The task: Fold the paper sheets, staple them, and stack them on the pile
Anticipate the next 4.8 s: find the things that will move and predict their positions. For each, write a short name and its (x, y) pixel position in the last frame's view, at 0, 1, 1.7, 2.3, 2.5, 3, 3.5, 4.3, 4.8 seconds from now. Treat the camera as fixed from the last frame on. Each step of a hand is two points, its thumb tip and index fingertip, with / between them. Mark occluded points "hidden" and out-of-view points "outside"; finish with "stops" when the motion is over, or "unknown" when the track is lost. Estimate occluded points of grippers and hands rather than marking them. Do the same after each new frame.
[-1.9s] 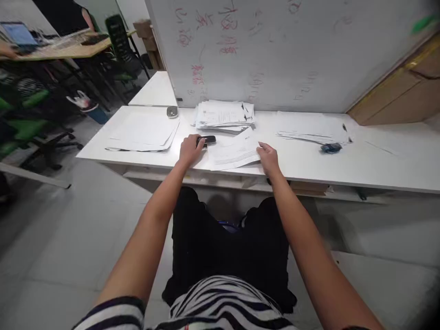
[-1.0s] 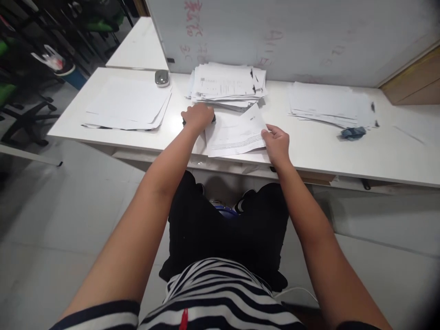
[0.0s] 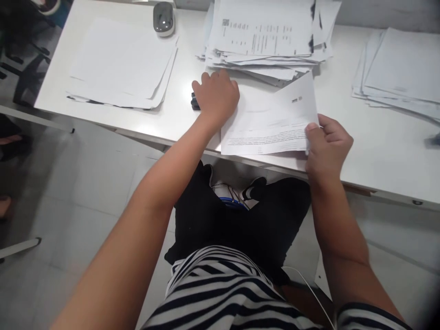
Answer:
folded paper sheets with printed text: (268, 119) (263, 124) (254, 124) (357, 23) (258, 12) (257, 20) stops
folded plain white paper sheets: (406, 66) (406, 66) (406, 66) (406, 66) (406, 66) (406, 66) (406, 66) outside (435, 61)
left hand: (231, 79)/(228, 86) (235, 78)/(225, 94) (232, 79)/(225, 92) (231, 83)/(224, 97) (230, 83)/(223, 93) (230, 84)/(224, 94) (233, 85)/(226, 96) unknown
right hand: (310, 125)/(311, 113) (309, 121)/(307, 114) (307, 140)/(304, 131) (426, 58)/(425, 51) (316, 15)/(315, 11) (377, 76)/(414, 55) (385, 81)/(396, 76) (413, 77)/(400, 78) (396, 83)/(408, 74)

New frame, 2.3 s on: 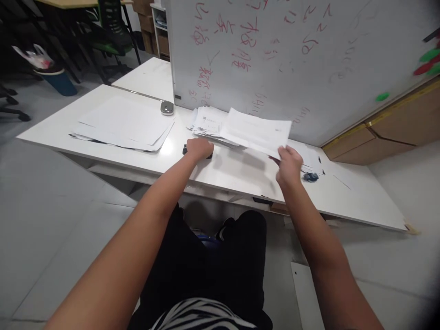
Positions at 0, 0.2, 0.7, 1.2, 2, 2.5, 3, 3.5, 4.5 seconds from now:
folded paper sheets with printed text: (256, 132) (220, 119) stops
folded plain white paper sheets: (290, 151) (290, 151) (290, 151) (290, 151) (293, 151) (290, 148) (289, 150) (283, 141) (227, 190)
right hand: (277, 145)/(278, 143) (243, 126)/(242, 124) (273, 150)/(282, 144) (277, 152)/(280, 151) (284, 152)/(282, 152) (280, 153)/(283, 151) (281, 151)/(285, 153) (286, 150)/(283, 152) (215, 222)/(204, 203)

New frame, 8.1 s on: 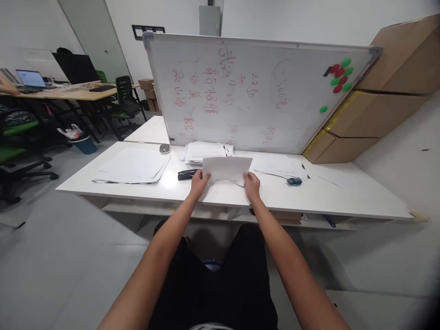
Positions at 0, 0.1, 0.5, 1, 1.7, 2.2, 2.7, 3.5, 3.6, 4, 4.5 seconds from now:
folded plain white paper sheets: (226, 170) (227, 174) (225, 182) (225, 182) (226, 182) (226, 182) (224, 185) (219, 187) stops
left hand: (209, 175)/(208, 174) (207, 178)/(206, 175) (193, 177)/(191, 171) (193, 177)/(190, 171) (192, 177)/(190, 171) (192, 177)/(190, 172) (193, 177)/(191, 171) (198, 161)/(196, 168) (201, 163)/(198, 169) (203, 168)/(198, 173) (205, 168)/(198, 173)
right hand: (245, 175)/(243, 176) (246, 178)/(245, 179) (245, 182)/(246, 183) (243, 182)/(245, 181) (244, 182)/(247, 181) (245, 182)/(248, 181) (241, 183)/(242, 182) (236, 184)/(235, 185) (236, 184)/(236, 185) stops

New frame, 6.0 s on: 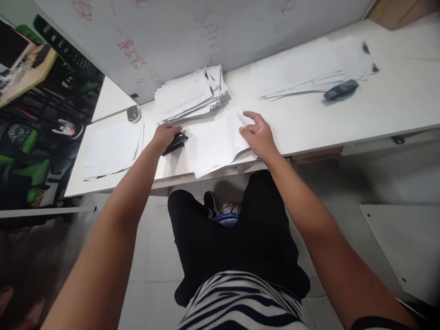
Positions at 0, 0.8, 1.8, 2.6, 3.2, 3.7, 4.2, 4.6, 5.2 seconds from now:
black stapler: (175, 143) (170, 146) (171, 144) (169, 145) (171, 144) (162, 148) (157, 155) stops
folded plain white paper sheets: (219, 147) (211, 84) (179, 97) stops
folded paper sheets with QR code: (299, 70) (299, 70) (299, 70) (302, 63) (286, 71) (230, 79) (161, 198) (171, 201) (176, 170)
left hand: (182, 128)/(178, 133) (167, 125)/(176, 135) (165, 124)/(172, 136) (178, 132)/(180, 137) (177, 131)/(180, 136) (183, 133)/(184, 135) (159, 159)/(160, 140) (189, 172)/(195, 154) (185, 159)/(181, 151)
right hand: (241, 128)/(242, 113) (240, 76)/(244, 72) (266, 92)/(282, 84) (267, 82)/(270, 82) (265, 88)/(266, 82) (255, 81)/(254, 80) (234, 121)/(248, 141) (194, 123)/(198, 118) (247, 163)/(228, 154)

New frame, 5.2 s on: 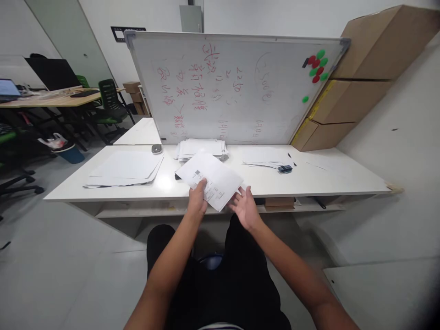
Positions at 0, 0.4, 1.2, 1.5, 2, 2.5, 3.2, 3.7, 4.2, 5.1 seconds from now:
black stapler: (179, 177) (179, 177) (179, 177) (179, 177) (179, 177) (188, 172) (191, 170) stops
folded paper sheets with QR code: (209, 179) (228, 173) (224, 175) (223, 174) (222, 177) (222, 182) (220, 183) (219, 186) (220, 185) (244, 182)
left hand: (207, 179)/(202, 175) (200, 173)/(198, 168) (204, 179)/(202, 177) (205, 184)/(201, 179) (198, 179)/(197, 177) (192, 173)/(188, 170) (194, 175)/(192, 170) (194, 172)/(195, 169) (197, 169)/(194, 170) (192, 177)/(187, 171)
right hand: (247, 185)/(233, 182) (244, 176)/(245, 172) (239, 182)/(239, 181) (237, 182)/(239, 187) (238, 183)/(238, 184) (240, 188)/(238, 188) (237, 188)/(235, 189) (237, 188)/(235, 190) (238, 186)/(235, 189) (264, 186)/(262, 187)

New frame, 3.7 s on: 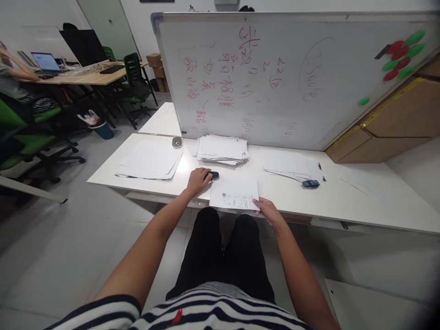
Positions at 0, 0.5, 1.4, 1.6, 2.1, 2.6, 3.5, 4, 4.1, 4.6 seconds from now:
folded paper sheets with QR code: (234, 192) (235, 192) (260, 196) (259, 195) (246, 163) (229, 148) stops
left hand: (211, 175)/(212, 171) (215, 171)/(211, 170) (209, 179)/(204, 172) stops
right hand: (252, 199)/(249, 200) (254, 198)/(250, 198) (282, 206)/(280, 204) (279, 206)/(278, 205) (263, 172)/(261, 173) (263, 163)/(268, 156) (271, 169)/(269, 167) (271, 168)/(270, 168) (271, 169)/(268, 168) (277, 169)/(277, 166)

